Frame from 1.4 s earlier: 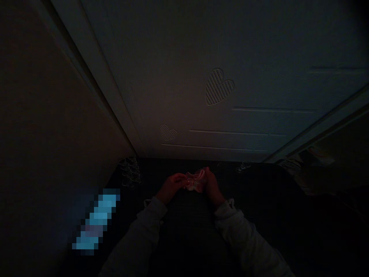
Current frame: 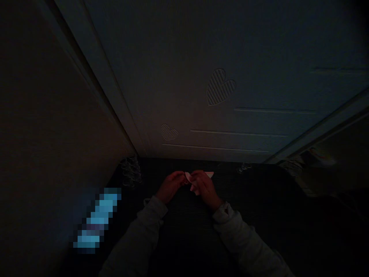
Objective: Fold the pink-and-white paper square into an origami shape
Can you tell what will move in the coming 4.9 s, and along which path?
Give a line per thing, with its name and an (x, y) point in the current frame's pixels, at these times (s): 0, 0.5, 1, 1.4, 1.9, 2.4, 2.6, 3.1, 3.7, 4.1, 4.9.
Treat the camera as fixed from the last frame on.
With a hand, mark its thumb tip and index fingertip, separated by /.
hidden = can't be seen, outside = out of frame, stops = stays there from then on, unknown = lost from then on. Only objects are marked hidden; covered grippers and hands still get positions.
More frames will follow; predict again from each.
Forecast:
left hand: (184, 176)/(186, 174) (184, 176)/(185, 174) (181, 173)/(182, 172) (174, 170)/(177, 169) (177, 172)/(180, 171) (178, 172)/(181, 172) (176, 171)/(179, 171) (188, 183)/(185, 179) (190, 186)/(191, 173) (187, 181)/(190, 173) (186, 178)/(187, 173)
right hand: (197, 178)/(191, 184) (189, 180)/(187, 176) (190, 180)/(189, 178) (193, 179)/(190, 177) (191, 178)/(187, 177) (191, 177)/(189, 178) (194, 175)/(190, 175) (200, 170)/(197, 169) (198, 171)/(192, 168) (193, 176)/(192, 170) (188, 180)/(186, 173)

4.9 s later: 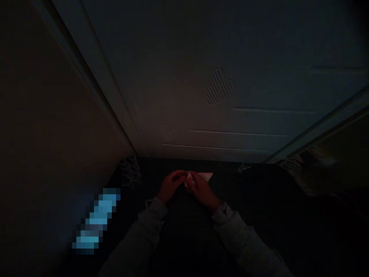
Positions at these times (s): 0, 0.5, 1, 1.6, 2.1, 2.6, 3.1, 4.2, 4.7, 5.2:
right hand: (188, 180)/(185, 173) (186, 183)/(185, 174) (185, 182)/(186, 180) (188, 179)/(185, 171) (189, 181)/(187, 175) (189, 183)/(187, 178) (188, 181)/(187, 177) (188, 181)/(187, 178) (196, 174)/(193, 180) (195, 174)/(194, 181)

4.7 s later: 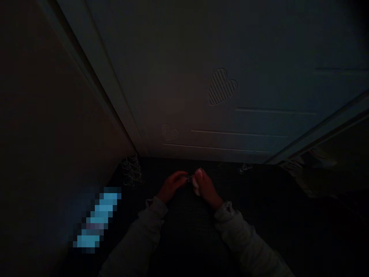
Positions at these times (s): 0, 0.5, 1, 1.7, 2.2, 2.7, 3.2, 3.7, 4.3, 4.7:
small metal clip: (189, 178) (189, 179) (188, 178) (186, 178) (183, 178) (181, 177) (183, 176) (183, 177) (187, 175) (186, 174)
left hand: (185, 178)/(188, 174) (186, 181)/(187, 175) (185, 178)/(187, 175) (184, 175)/(184, 175) (180, 172)/(181, 173) (177, 170)/(179, 171) (181, 174)/(181, 170) (180, 172)/(180, 169) (188, 181)/(185, 176) (186, 178)/(186, 175)
right hand: (197, 174)/(194, 180) (196, 173)/(195, 180) (195, 175)/(194, 179) (191, 179)/(189, 181) (189, 180)/(186, 180) (187, 181)/(185, 180) (190, 179)/(186, 180) (192, 177)/(187, 179) (195, 176)/(190, 174) (191, 180)/(188, 176)

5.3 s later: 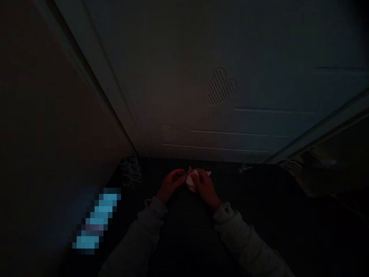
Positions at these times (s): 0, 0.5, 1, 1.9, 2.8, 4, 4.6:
pink-and-white paper square: (195, 180) (200, 173) (197, 177) stops
right hand: (194, 175)/(192, 173) (208, 169)/(202, 168) (190, 178)/(188, 171) (196, 174)/(191, 172) (190, 177)/(188, 174) stops

